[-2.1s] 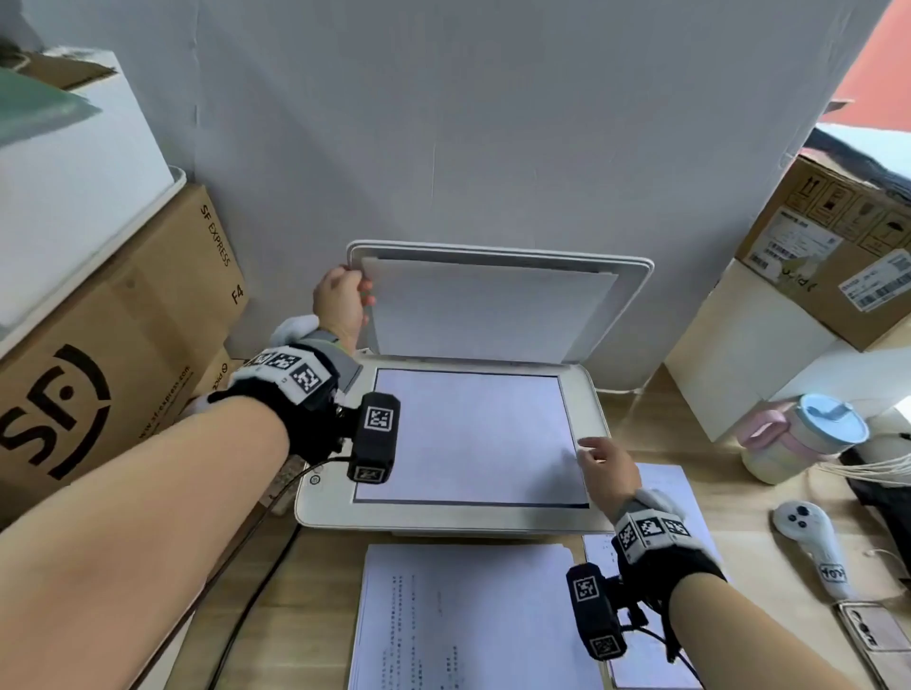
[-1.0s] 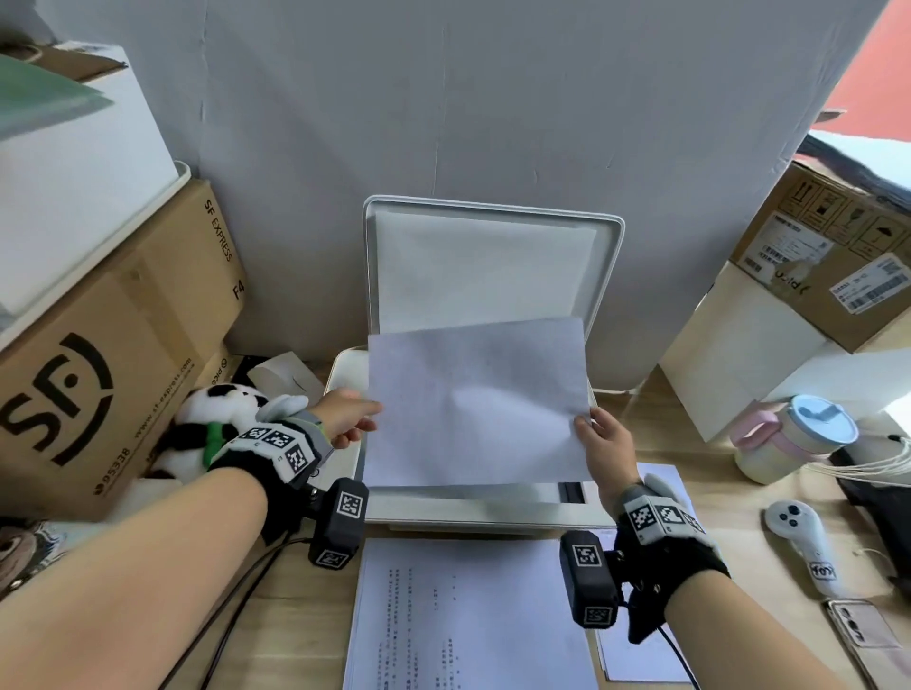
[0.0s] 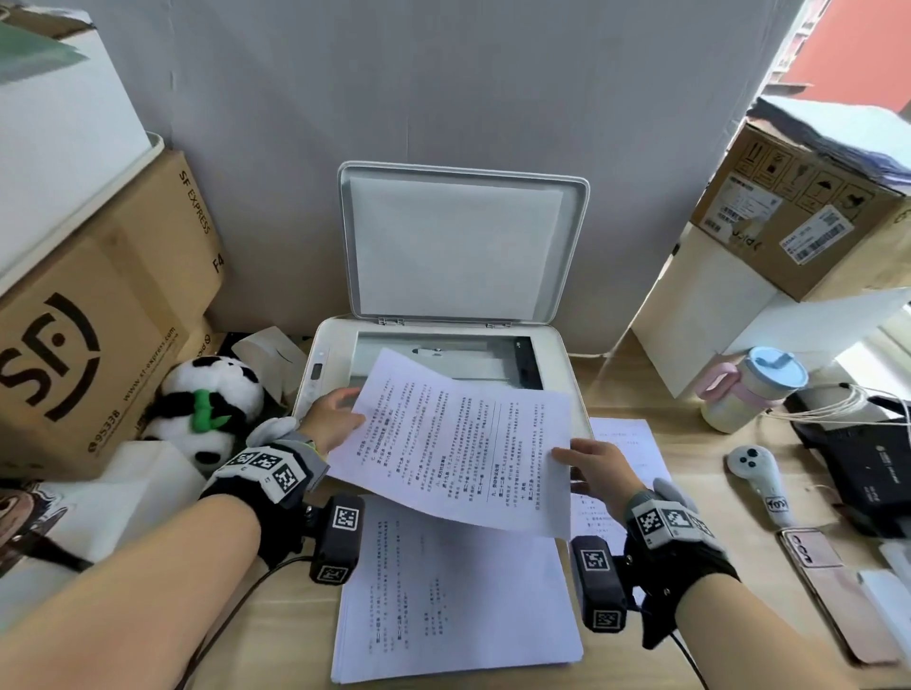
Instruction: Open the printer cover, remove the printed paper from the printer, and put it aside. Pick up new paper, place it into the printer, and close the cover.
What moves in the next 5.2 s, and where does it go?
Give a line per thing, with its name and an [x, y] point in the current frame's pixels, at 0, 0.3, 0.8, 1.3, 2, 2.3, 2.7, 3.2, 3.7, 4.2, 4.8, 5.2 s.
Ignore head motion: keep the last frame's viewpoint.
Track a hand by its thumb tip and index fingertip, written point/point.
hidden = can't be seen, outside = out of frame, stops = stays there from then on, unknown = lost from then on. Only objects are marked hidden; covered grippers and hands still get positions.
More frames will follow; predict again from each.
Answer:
densely printed paper sheet: [458, 444] [490, 444] [670, 432] [641, 497] [600, 485] stops
half-printed paper sheet: [455, 590] [455, 590] [455, 590] [455, 590] [455, 590] [461, 582] [466, 580] [501, 536] [477, 347] [452, 394] stops
left hand: [359, 419]/[363, 393] [388, 405]/[385, 398] [452, 479]/[454, 514] [399, 509]/[407, 519] [337, 524]/[348, 528] [345, 533]/[357, 540] [349, 537]/[357, 540] [399, 508]/[386, 520] [334, 268]/[364, 301] [352, 418]/[357, 407] [379, 410]/[374, 384] [385, 411]/[371, 372]
right hand: [556, 454]/[547, 450] [586, 477]/[585, 490] [669, 531]/[671, 525] [651, 590]/[644, 591] [570, 534]/[569, 536] [560, 536]/[559, 545] [554, 545]/[539, 533] [601, 488]/[596, 493] [604, 346]/[587, 347] [538, 412]/[537, 397] [514, 410]/[526, 389] [505, 416]/[520, 382]

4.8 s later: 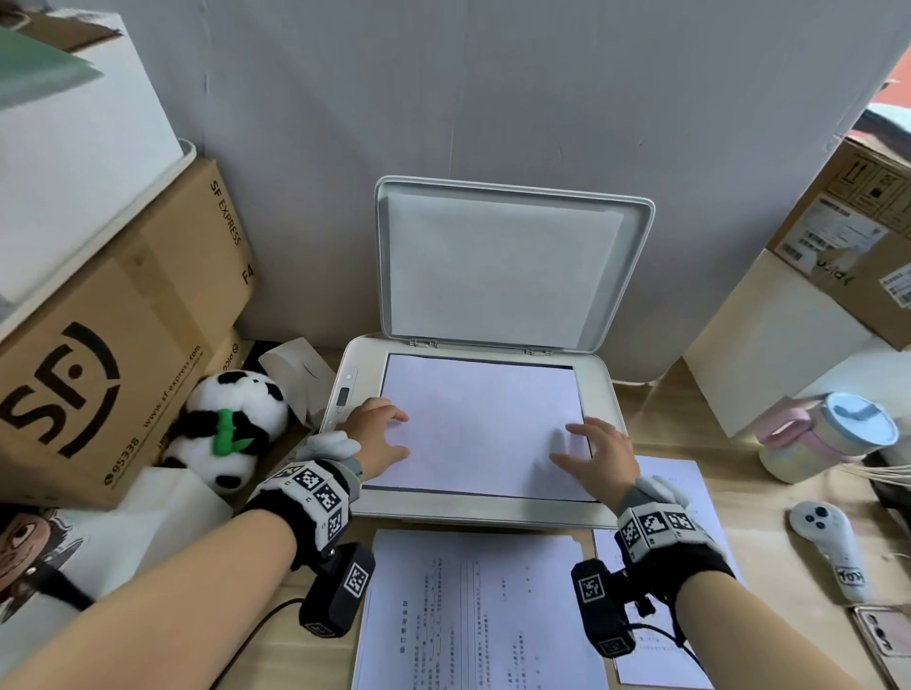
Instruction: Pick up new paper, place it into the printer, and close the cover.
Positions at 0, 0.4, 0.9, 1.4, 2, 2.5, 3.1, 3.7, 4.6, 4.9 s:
white HP printer cover: [507, 266] [507, 266] [507, 266] [507, 265] [509, 315] [491, 403] [486, 423] stops
left hand: [406, 446]/[403, 414] [413, 447]/[400, 400] [413, 446]/[404, 406] [395, 290]/[365, 262] [346, 302]/[361, 304] [338, 379]/[346, 382] [334, 421]/[329, 420] [313, 438]/[333, 435] [311, 495]/[299, 468] [311, 492]/[300, 468]
right hand: [554, 454]/[567, 429] [543, 460]/[561, 421] [544, 458]/[560, 422] [603, 422]/[593, 413] [647, 408]/[619, 411] [650, 434]/[639, 434] [645, 464]/[640, 459] [650, 491]/[642, 473] [646, 509]/[637, 497] [648, 508]/[637, 500]

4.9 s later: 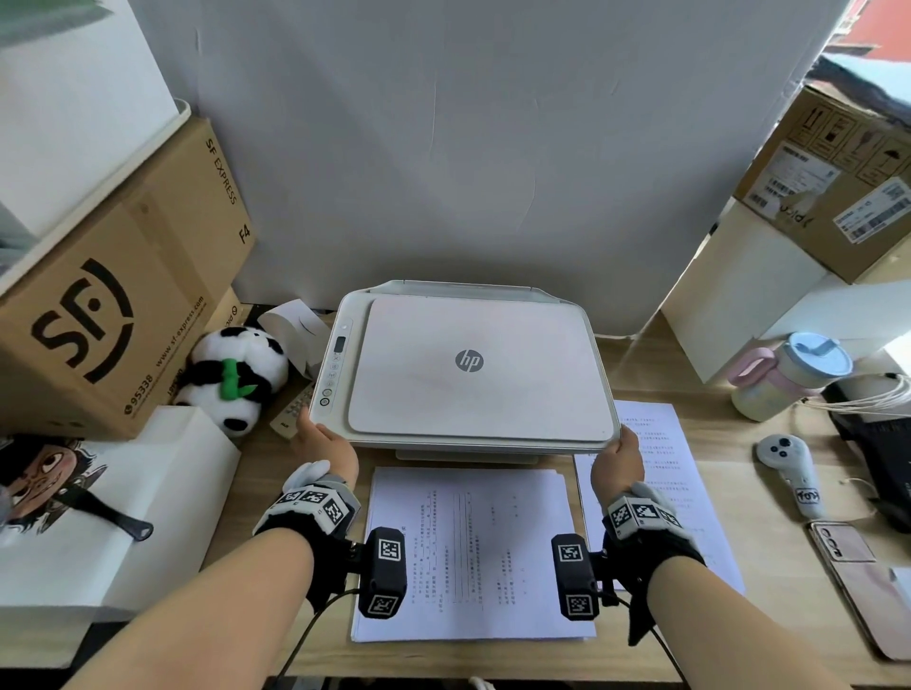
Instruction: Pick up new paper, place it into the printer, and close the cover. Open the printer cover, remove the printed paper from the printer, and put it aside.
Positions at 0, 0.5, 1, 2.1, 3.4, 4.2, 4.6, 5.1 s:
white HP printer cover: [474, 364] [474, 364] [474, 364] [474, 364] [481, 324] [488, 216] stops
half-printed paper sheet: [470, 367] [470, 367] [470, 367] [470, 367] [470, 367] [466, 367] [469, 365] [490, 354]
left hand: [313, 425]/[302, 407] [313, 425]/[302, 408] [313, 425]/[302, 408] [314, 425]/[303, 409] [335, 303]/[346, 321] [373, 191]/[355, 182] [351, 305]/[360, 297] [391, 350]/[393, 347]
right hand: [621, 431]/[613, 428] [620, 430]/[615, 430] [620, 431]/[612, 432] [619, 434]/[614, 431] [618, 436]/[619, 419] [536, 379]/[561, 361] [550, 362]/[563, 359] [588, 348]/[583, 342]

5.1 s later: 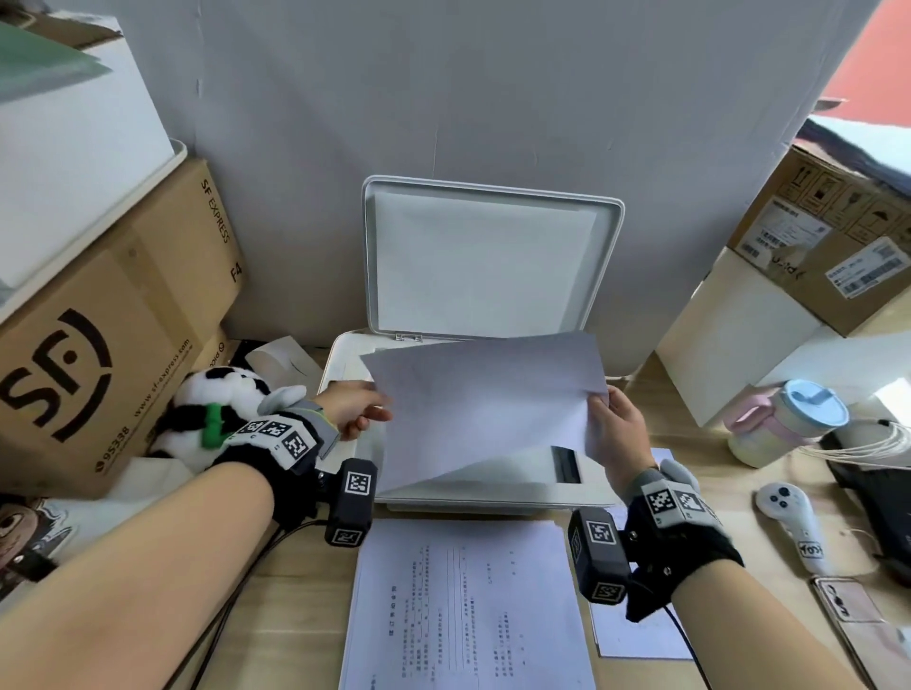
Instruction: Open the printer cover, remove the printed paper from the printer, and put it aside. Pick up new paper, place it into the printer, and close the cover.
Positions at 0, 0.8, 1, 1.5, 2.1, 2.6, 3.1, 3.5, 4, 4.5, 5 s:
half-printed paper sheet: [487, 404] [492, 474] [500, 476] [606, 416] [707, 523] [686, 561] [662, 570] stops
printed form sheet with lines: [464, 607] [464, 607] [464, 607] [464, 607] [464, 607] [464, 607] [464, 607] [466, 610] [467, 610] [469, 610] [485, 617]
left hand: [384, 399]/[386, 395] [372, 460]/[387, 439] [369, 455]/[382, 422] [418, 442]/[441, 451] [395, 548]/[404, 556] [389, 568]/[404, 575] [361, 566]/[362, 562] [349, 576]/[363, 583] [353, 570]/[368, 572] [352, 564]/[355, 561] [381, 591]/[374, 580]
right hand: [587, 400]/[583, 394] [602, 471]/[579, 464] [594, 475]/[604, 458] [638, 498]/[640, 498] [681, 584]/[671, 594] [671, 650]/[671, 645] [581, 587]/[577, 590] [574, 579]/[566, 580] [566, 575]/[570, 590] [587, 580]/[580, 571] [591, 586]/[584, 576]

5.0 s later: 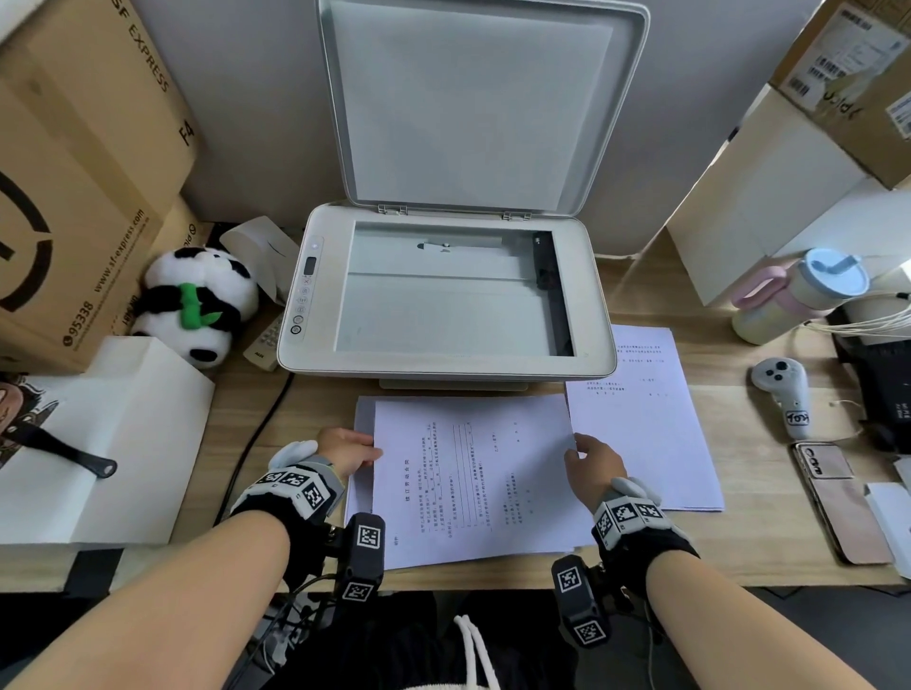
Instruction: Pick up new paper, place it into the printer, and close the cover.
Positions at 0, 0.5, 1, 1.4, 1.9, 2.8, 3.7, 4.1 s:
printed form sheet with lines: [478, 479] [476, 482] [510, 450] [503, 273] [459, 264] [454, 293] stops
left hand: [378, 457]/[371, 449] [359, 450]/[350, 441] [421, 418]/[397, 431] [380, 218]/[379, 230] [359, 281]/[365, 278] [390, 318]/[380, 272] [367, 257]/[366, 238] [346, 115]/[308, 81]
right hand: [578, 450]/[572, 443] [589, 458]/[578, 461] [620, 419]/[616, 412] [638, 261]/[641, 268] [564, 289]/[558, 283] [522, 323]/[538, 296] [545, 291]/[556, 281] [591, 285]/[581, 276]

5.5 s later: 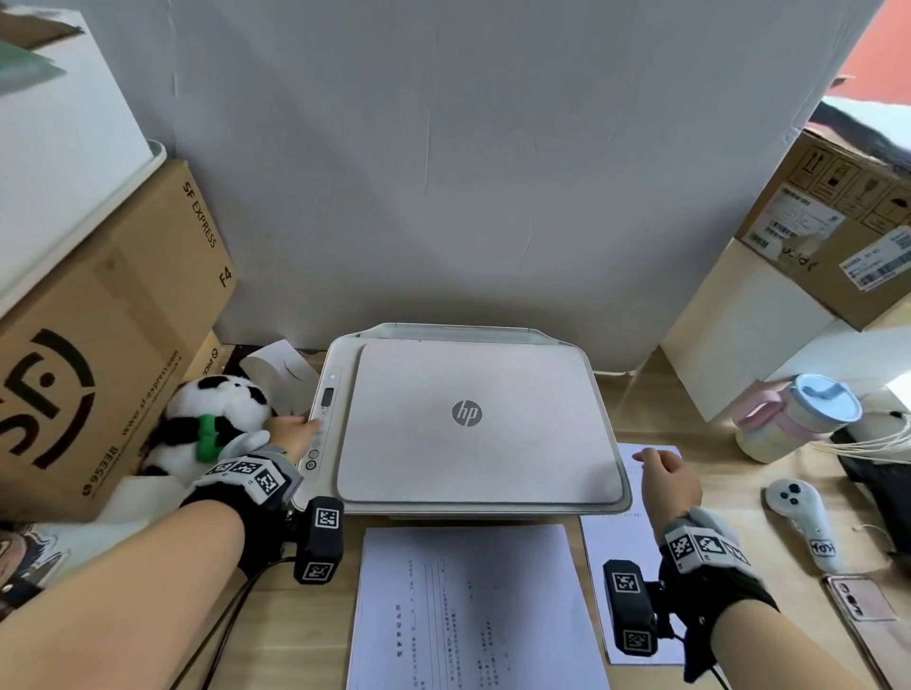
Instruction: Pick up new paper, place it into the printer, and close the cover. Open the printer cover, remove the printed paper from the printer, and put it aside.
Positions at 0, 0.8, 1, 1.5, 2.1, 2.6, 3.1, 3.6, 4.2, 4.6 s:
white HP printer cover: [473, 418] [473, 418] [473, 418] [473, 418] [473, 418] [473, 418] [473, 418] [473, 418] [473, 416] [490, 310]
left hand: [320, 423]/[314, 430] [291, 461]/[300, 453] [295, 485]/[294, 464] [300, 496]/[284, 474] [302, 498]/[284, 474] [303, 497]/[285, 474] [301, 497]/[286, 475] [304, 475]/[283, 450] [348, 438]/[346, 453] [324, 282]/[336, 292]
right hand: [648, 457]/[630, 457] [628, 482]/[616, 468] [627, 484]/[620, 467] [628, 490]/[624, 472] [628, 491]/[625, 475] [628, 491]/[625, 475] [628, 489]/[624, 474] [628, 490]/[623, 475] [632, 500]/[626, 488] [619, 451]/[616, 437]

